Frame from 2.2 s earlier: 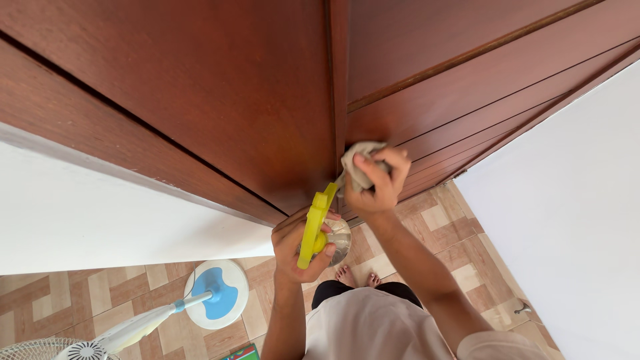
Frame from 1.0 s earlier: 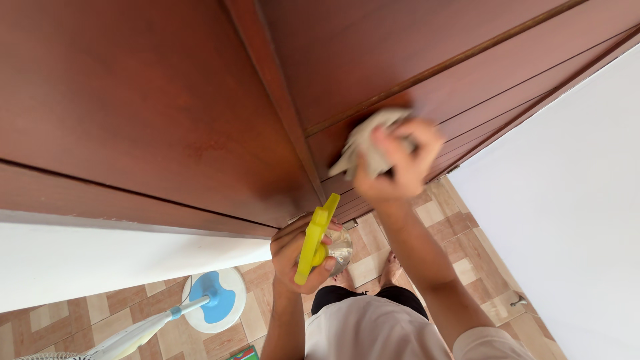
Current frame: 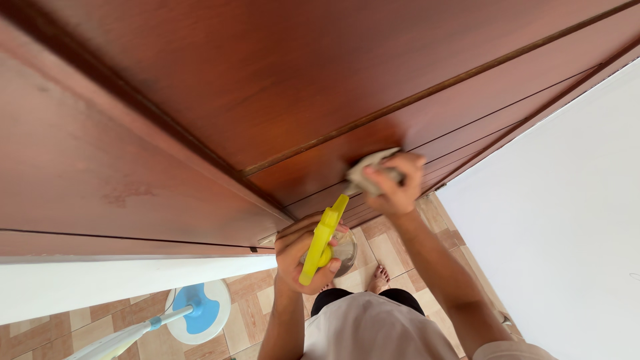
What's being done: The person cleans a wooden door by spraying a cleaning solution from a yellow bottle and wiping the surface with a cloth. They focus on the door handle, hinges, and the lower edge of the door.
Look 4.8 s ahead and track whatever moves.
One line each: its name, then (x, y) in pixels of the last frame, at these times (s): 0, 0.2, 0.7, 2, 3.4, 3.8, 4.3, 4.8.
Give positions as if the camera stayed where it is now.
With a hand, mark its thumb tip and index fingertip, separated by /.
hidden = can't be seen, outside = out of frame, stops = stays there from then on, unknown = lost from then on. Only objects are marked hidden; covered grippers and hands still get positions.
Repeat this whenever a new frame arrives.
clear spray bottle with yellow trigger head: (325, 246) (330, 242) (332, 241) (337, 241) (275, 276) (242, 280) (235, 281) (265, 266)
beige cleaning cloth: (371, 170) (420, 144) (382, 163) (361, 156) (277, 168) (289, 143) (184, 164) (196, 161)
left hand: (339, 257)/(332, 242) (344, 253)/(337, 236) (347, 251)/(340, 235) (356, 250)/(345, 234) (294, 283)/(282, 267) (261, 289)/(250, 272) (253, 291)/(245, 274) (282, 273)/(273, 256)
right hand: (358, 171)/(366, 169) (426, 135)/(438, 129) (374, 156)/(380, 154) (339, 156)/(351, 152) (254, 164)/(242, 171) (293, 134)/(286, 128) (170, 163)/(123, 169) (180, 177)/(150, 175)

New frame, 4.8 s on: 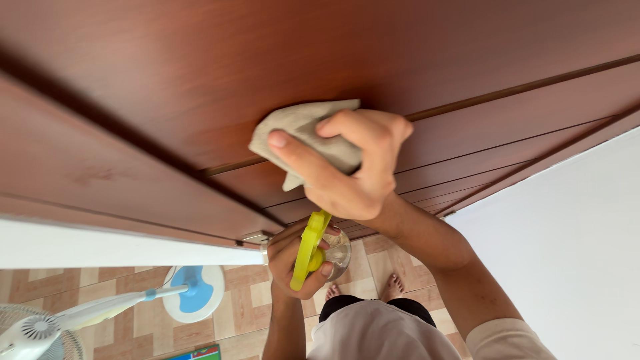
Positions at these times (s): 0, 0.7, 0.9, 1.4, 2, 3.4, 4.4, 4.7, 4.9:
clear spray bottle with yellow trigger head: (316, 252) (382, 235) (384, 237) (369, 240) (325, 255) (316, 257) (369, 228) (399, 218) (406, 216)
beige cleaning cloth: (310, 135) (506, 99) (532, 96) (457, 104) (333, 136) (415, 158) (553, 107) (435, 156) (508, 142)
left hand: (334, 262)/(324, 244) (397, 247)/(388, 232) (400, 249)/(391, 233) (386, 251)/(375, 236) (343, 262)/(331, 247) (334, 268)/(324, 251) (384, 241)/(376, 226) (414, 229)/(405, 214) (422, 226)/(412, 212)
right hand: (285, 148)/(277, 139) (501, 82)/(518, 73) (530, 81)/(562, 62) (430, 95)/(440, 93) (301, 138)/(286, 132) (426, 148)/(439, 142) (545, 106)/(595, 81) (413, 158)/(430, 156) (520, 139)/(541, 126)

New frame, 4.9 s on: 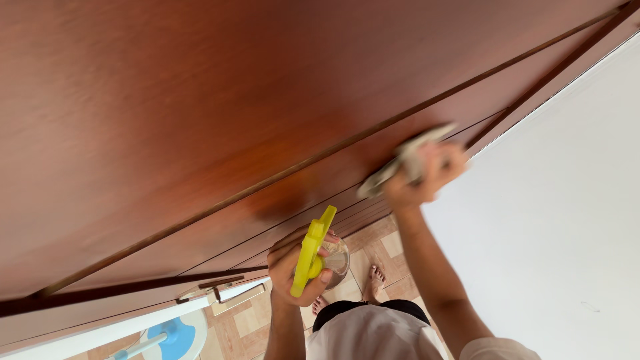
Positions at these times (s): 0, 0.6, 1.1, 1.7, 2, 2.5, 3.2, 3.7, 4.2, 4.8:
clear spray bottle with yellow trigger head: (316, 257) (321, 255) (315, 251) (319, 251) (319, 251) (322, 249) (309, 252) (286, 263) (297, 263) (317, 278)
beige cleaning cloth: (405, 160) (368, 172) (341, 159) (361, 134) (365, 154) (329, 123) (421, 82) (238, 154) (316, 156) (444, 120)
left hand: (331, 267)/(324, 251) (337, 269)/(322, 230) (332, 266)/(284, 209) (336, 266)/(293, 213) (336, 264)/(296, 213) (342, 260)/(308, 211) (327, 264)/(300, 218) (304, 277)/(284, 234) (310, 277)/(300, 236) (328, 293)/(321, 253)
right hand: (418, 153)/(427, 144) (353, 173)/(361, 174) (337, 164)/(332, 165) (355, 140)/(357, 136) (343, 166)/(349, 161) (319, 142)/(309, 142) (423, 72)/(437, 52) (221, 187)/(208, 187) (295, 171)/(297, 171) (457, 103)/(481, 78)

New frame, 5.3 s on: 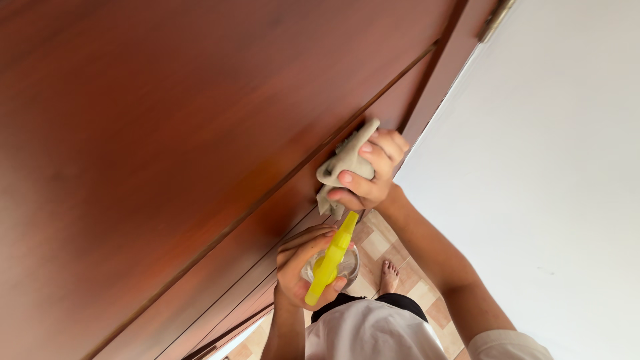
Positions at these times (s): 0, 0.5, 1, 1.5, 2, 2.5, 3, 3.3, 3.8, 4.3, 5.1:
clear spray bottle with yellow trigger head: (330, 262) (328, 259) (336, 259) (329, 258) (341, 252) (353, 224) (363, 202) (372, 199) (372, 200) (363, 201) (350, 194)
beige cleaning cloth: (345, 165) (371, 130) (376, 124) (363, 163) (409, 102) (416, 102) (390, 142) (390, 141) (402, 136) (435, 11) (380, 136)
left hand: (344, 273)/(332, 232) (346, 271)/(326, 229) (354, 270)/(333, 227) (349, 268)/(321, 226) (360, 261)/(329, 208) (371, 237)/(365, 199) (374, 203)/(348, 168) (385, 200)/(374, 156) (383, 195)/(388, 181) (369, 209)/(374, 164) (356, 203)/(348, 151)
right hand: (324, 199)/(342, 173) (348, 146)/(362, 135) (366, 131)/(376, 120) (356, 164)/(367, 163) (404, 94)/(409, 97) (414, 109)/(411, 101) (383, 147)/(387, 141) (384, 147)/(387, 136) (398, 138)/(405, 126) (385, 35)/outside (384, 148)/(376, 132)

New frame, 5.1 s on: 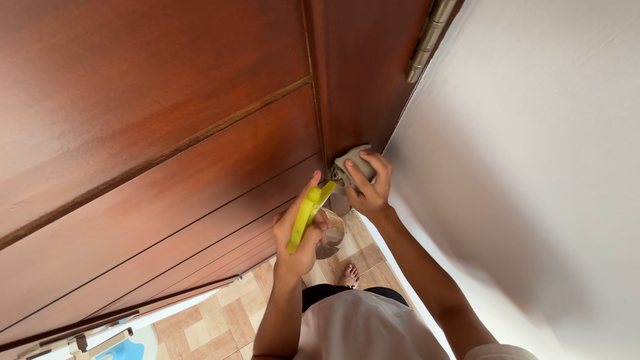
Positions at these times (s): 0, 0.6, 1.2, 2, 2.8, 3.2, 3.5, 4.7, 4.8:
clear spray bottle with yellow trigger head: (312, 217) (321, 219) (316, 220) (311, 219) (314, 225) (322, 226) (329, 226) (324, 220) (325, 221)
beige cleaning cloth: (353, 166) (385, 71) (375, 163) (398, 133) (375, 175) (365, 197) (393, 180) (354, 212) (359, 209)
left hand: (316, 227)/(317, 176) (325, 228)/(325, 174) (321, 227)/(320, 177) (314, 228)/(316, 178) (314, 234)/(323, 185) (323, 236)/(333, 188) (329, 238)/(341, 187) (324, 231)/(330, 176) (323, 233)/(327, 177)
right hand: (356, 177)/(349, 162) (382, 82)/(416, 36) (373, 167)/(381, 151) (386, 147)/(399, 138) (359, 183)/(371, 176) (361, 202)/(370, 192) (385, 188)/(406, 177) (359, 211)/(371, 195) (360, 211)/(372, 196)

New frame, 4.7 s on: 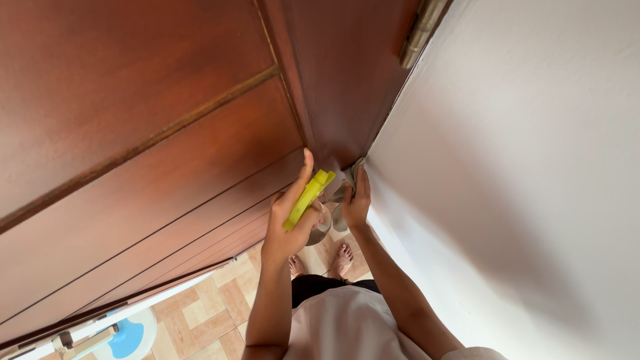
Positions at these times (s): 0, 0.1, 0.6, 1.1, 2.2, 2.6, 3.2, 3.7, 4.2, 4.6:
clear spray bottle with yellow trigger head: (309, 201) (310, 202) (288, 220) (276, 229) (252, 266) (228, 275) (231, 284) (254, 279) (250, 277) (246, 274)
beige cleaning cloth: (346, 185) (350, 182) (347, 139) (328, 180) (318, 178) (300, 193) (313, 191) (322, 178) (316, 198) (313, 188)
left hand: (310, 212)/(309, 154) (310, 215)/(306, 156) (291, 229)/(299, 181) (280, 240)/(284, 192) (257, 281)/(269, 233) (232, 290)/(241, 243) (233, 301)/(244, 252) (256, 294)/(268, 249) (252, 292)/(262, 247) (247, 289)/(258, 245)
right hand: (351, 184)/(361, 166) (351, 184)/(361, 167) (334, 151)/(355, 136) (325, 181)/(332, 173) (312, 182)/(319, 179) (296, 198)/(305, 191) (308, 185)/(322, 175) (314, 187)/(334, 170) (317, 193)/(330, 186) (307, 186)/(325, 174)

